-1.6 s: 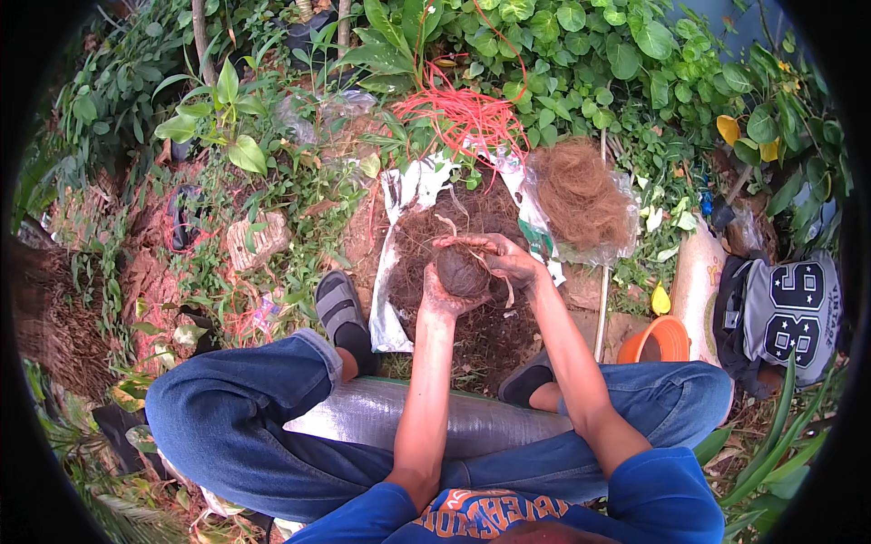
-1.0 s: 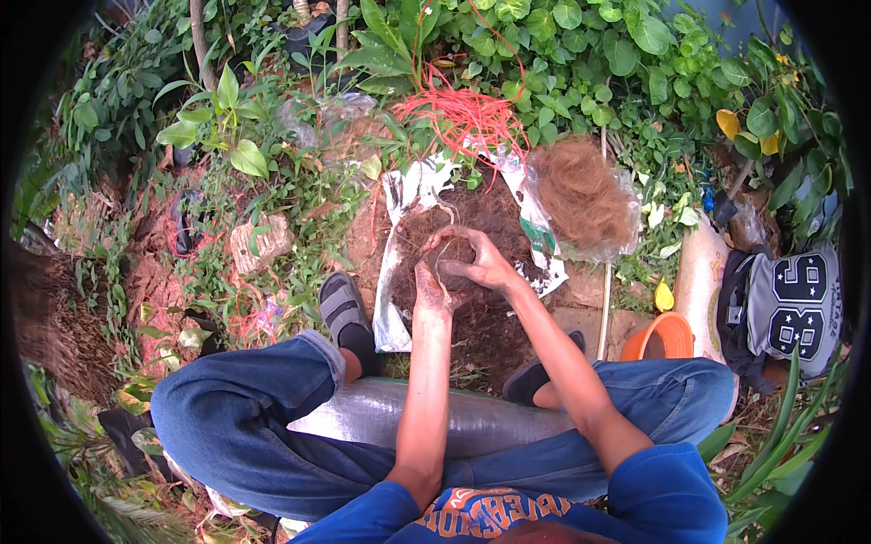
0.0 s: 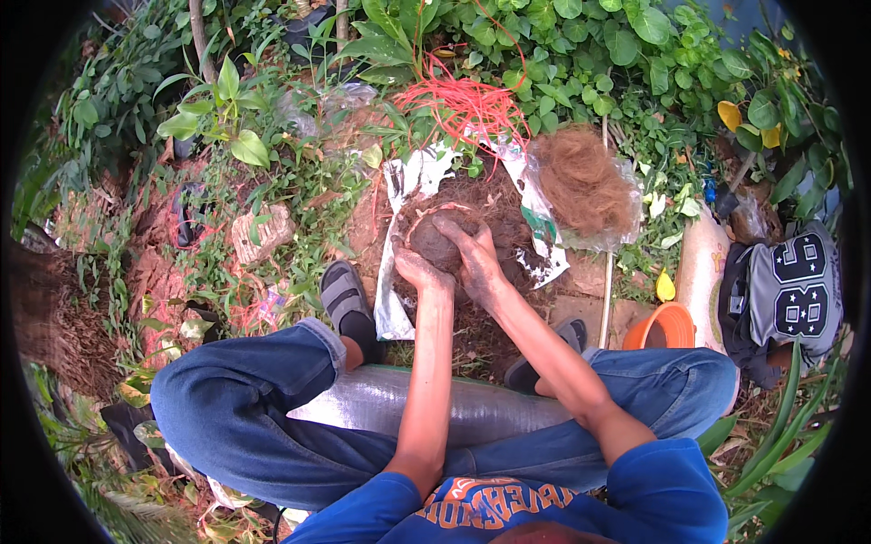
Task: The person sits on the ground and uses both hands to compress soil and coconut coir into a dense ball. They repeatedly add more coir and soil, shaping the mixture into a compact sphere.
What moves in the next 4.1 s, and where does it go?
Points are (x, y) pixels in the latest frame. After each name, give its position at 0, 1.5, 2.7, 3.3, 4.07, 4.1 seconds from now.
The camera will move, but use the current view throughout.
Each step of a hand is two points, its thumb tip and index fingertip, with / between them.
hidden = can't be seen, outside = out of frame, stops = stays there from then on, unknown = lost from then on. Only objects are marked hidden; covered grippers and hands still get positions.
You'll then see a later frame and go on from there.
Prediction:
soil ball with plant stem: (440, 241) (464, 254) (450, 233) (455, 241) stops
left hand: (398, 233)/(422, 212) (433, 234)/(458, 229) (383, 218)/(437, 192) (394, 219)/(440, 199) (403, 213)/(445, 197) (405, 213)/(446, 199)
right hand: (441, 223)/(443, 212) (453, 264)/(451, 252) (445, 262)/(446, 201) (452, 235)/(454, 203) stops

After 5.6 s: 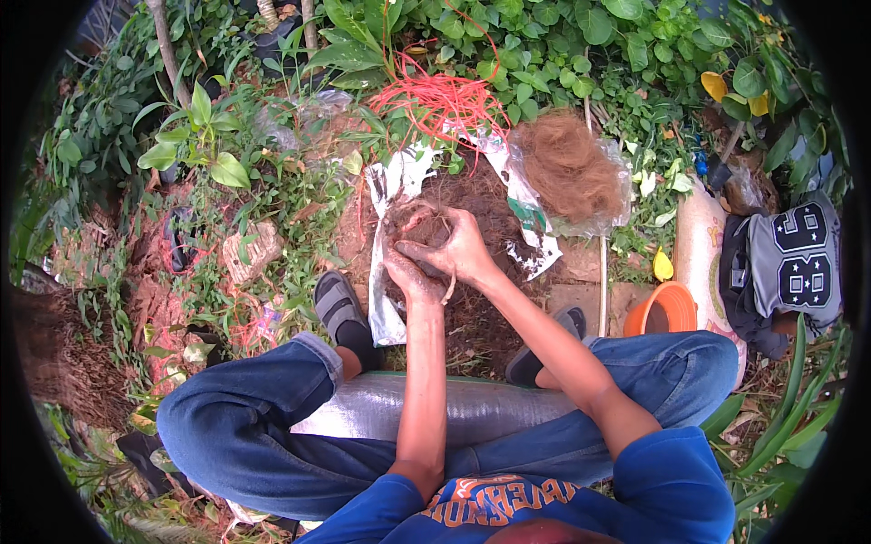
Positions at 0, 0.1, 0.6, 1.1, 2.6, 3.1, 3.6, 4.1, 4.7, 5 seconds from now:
soil ball with plant stem: (426, 241) (432, 242) (432, 241) (450, 238) (427, 234) (440, 230) (534, 235) (543, 239) (518, 224) (434, 217)
tuft of brown coconut coir: hidden hidden hidden hidden hidden hidden (570, 161) (569, 166) (586, 150) (568, 156)
left hand: (389, 228)/(409, 211) (390, 231)/(412, 213) (393, 226)/(411, 205) (400, 212)/(445, 205) (400, 223)/(429, 209) (410, 232)/(426, 207) (529, 247)/(512, 214) (543, 255)/(531, 218) (510, 234)/(499, 203) (421, 219)/(416, 196)
right hand: (407, 246)/(415, 230) (410, 250)/(415, 234) (413, 236)/(422, 215) (438, 233)/(438, 212) (497, 219)/(493, 211) (562, 176)/(570, 193) (583, 196)/(601, 191) (582, 198)/(597, 195) (616, 165)/(621, 149) (606, 177)/(611, 143)

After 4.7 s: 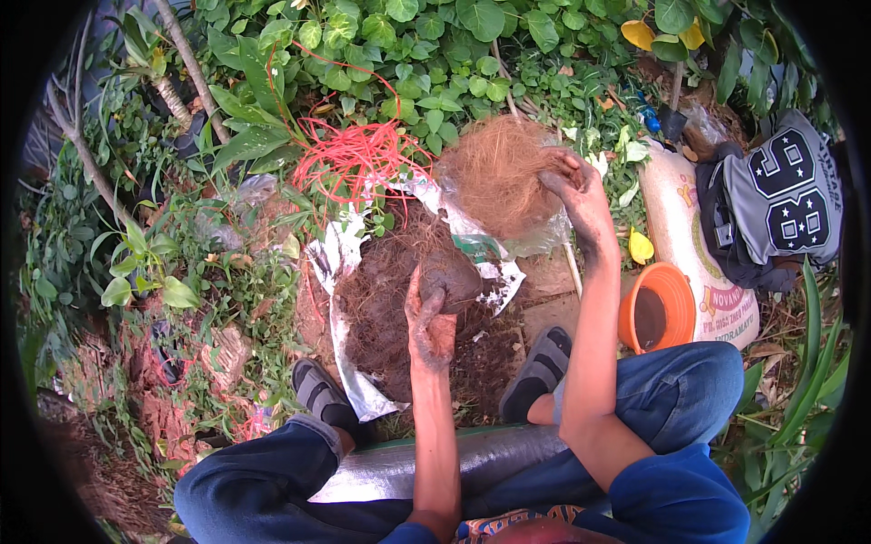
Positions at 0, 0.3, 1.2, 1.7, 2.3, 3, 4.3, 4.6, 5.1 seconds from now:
soil ball with plant stem: (449, 280) (357, 302) (361, 303) (363, 304) (421, 267) (365, 309) (414, 319) (409, 331) (406, 329)
tuft of brown coconut coir: (504, 170) (473, 195) (395, 299) (360, 290) (401, 295) (384, 319) (402, 322) (396, 331) (407, 331)
left hand: (440, 297)/(426, 261) (343, 311)/(337, 283) (355, 318)/(350, 293) (364, 315)/(335, 289) (311, 319)/(315, 298) (329, 327)/(337, 295) (377, 323)/(390, 293) (387, 334)/(402, 300) (402, 330)/(393, 290)
right hand: (542, 177)/(546, 152) (524, 205)/(521, 160) (452, 278)/(442, 251) (358, 328)/(375, 263) (437, 258)/(418, 244) (372, 309)/(371, 281) (392, 298)/(387, 264) (390, 315)/(390, 261) (430, 278)/(430, 243)

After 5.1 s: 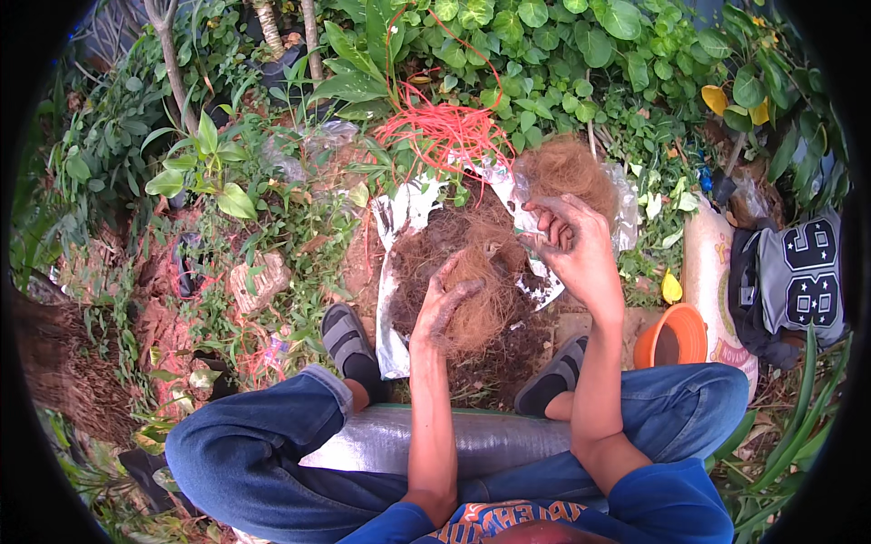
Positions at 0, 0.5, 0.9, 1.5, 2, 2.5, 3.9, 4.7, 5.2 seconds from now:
soil ball with plant stem: (476, 290) (478, 291) (488, 294) (489, 304) (490, 302) (485, 287) (414, 275) (465, 258) (461, 270)
tuft of brown coconut coir: (476, 292) (478, 297) (490, 297) (490, 306) (493, 305) (488, 290) (414, 275) (465, 255) (461, 267)
left hand: (476, 288)/(472, 252) (483, 284)/(471, 244) (495, 290)/(472, 241) (500, 305)/(484, 253) (497, 291)/(485, 259) (489, 274)/(465, 253) (374, 265)/(387, 240) (462, 260)/(428, 236) (483, 271)/(457, 239)
right hand: (529, 241)/(537, 212) (507, 252)/(508, 228) (527, 223)/(531, 206) (516, 238)/(513, 218) (540, 206)/(538, 185) (537, 208)/(545, 167) (445, 260)/(481, 214) (507, 219)/(479, 223) (480, 229)/(471, 230)

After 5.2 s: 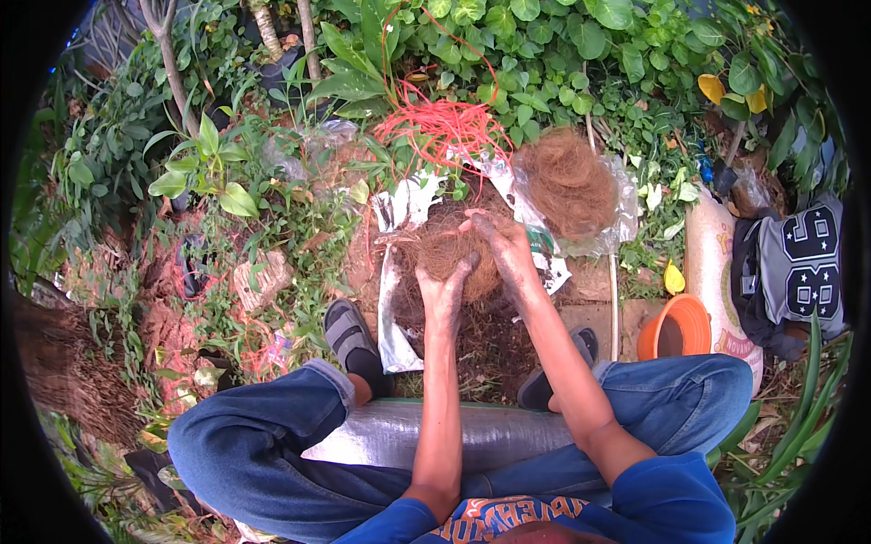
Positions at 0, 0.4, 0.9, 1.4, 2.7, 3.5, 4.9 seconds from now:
soil ball with plant stem: (457, 261) (469, 271) (465, 268) (426, 276) (461, 253) (511, 263) (496, 259)
tuft of brown coconut coir: (457, 258) (469, 269) (465, 265) (422, 270) (462, 251) (512, 261) (497, 257)
left hand: (478, 261)/(452, 231) (495, 283)/(477, 246) (470, 262)/(450, 241) (423, 254)/(409, 239) (486, 280)/(463, 239) (527, 282)/(510, 252) (510, 281)/(486, 245)
right hand: (474, 220)/(466, 222) (481, 215)/(464, 220) (500, 214)/(484, 218) (421, 321)/(435, 234) (477, 246)/(453, 235) (559, 237)/(564, 226) (563, 234)/(577, 232)

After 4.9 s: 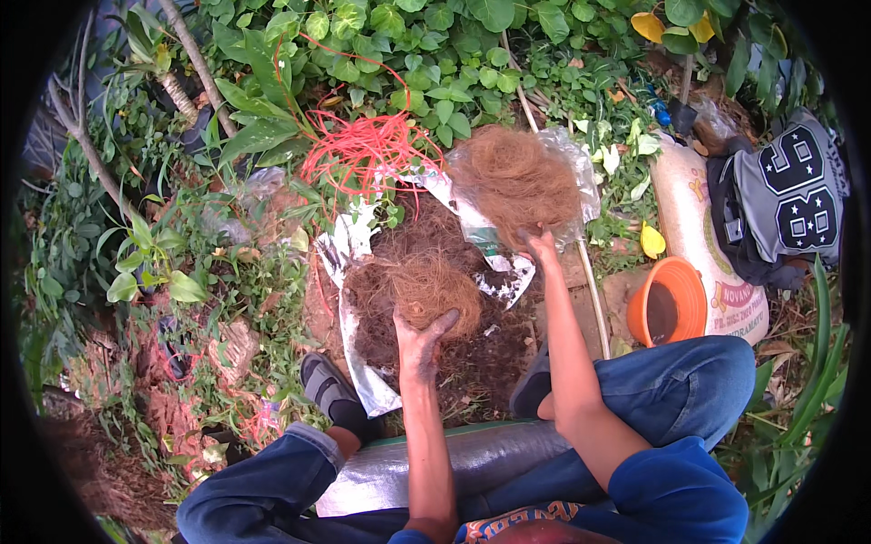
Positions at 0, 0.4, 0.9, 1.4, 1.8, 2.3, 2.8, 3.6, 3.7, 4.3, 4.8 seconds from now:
soil ball with plant stem: (434, 295) (440, 294) (436, 307) (393, 313) (377, 316) (406, 308) (424, 297) (452, 299) (456, 297) (388, 317) (395, 315)
tuft of brown coconut coir: (434, 292) (440, 292) (436, 304) (393, 310) (376, 313) (405, 306) (424, 294) (456, 306) (459, 304) (388, 317) (395, 315)
pile of brown coconut coir: (517, 184) (510, 170) (504, 176) (504, 165) (490, 197) (490, 187) (509, 176) stops
small tuft of brown coconut coir: hidden hidden hidden hidden hidden hidden hidden (441, 259) (451, 252) (507, 214) (518, 171)
left hand: (453, 316)/(421, 280) (458, 315)/(429, 280) (428, 330)/(420, 291) (381, 345)/(379, 287) (392, 340)/(355, 294) (411, 334)/(385, 293) (434, 319)/(409, 285) (462, 317)/(441, 280) (461, 319)/(439, 281) (372, 338)/(362, 305) (383, 340)/(372, 307)
right hand: (517, 227)/(534, 220) (521, 212)/(527, 214) (522, 144)/(522, 133) (523, 100)/(526, 85) (486, 160)/(481, 138) (527, 178)/(530, 173) (561, 130)/(556, 105) (476, 247)/(464, 233) (492, 233)/(477, 222) (518, 208)/(523, 190) (534, 151)/(562, 119)

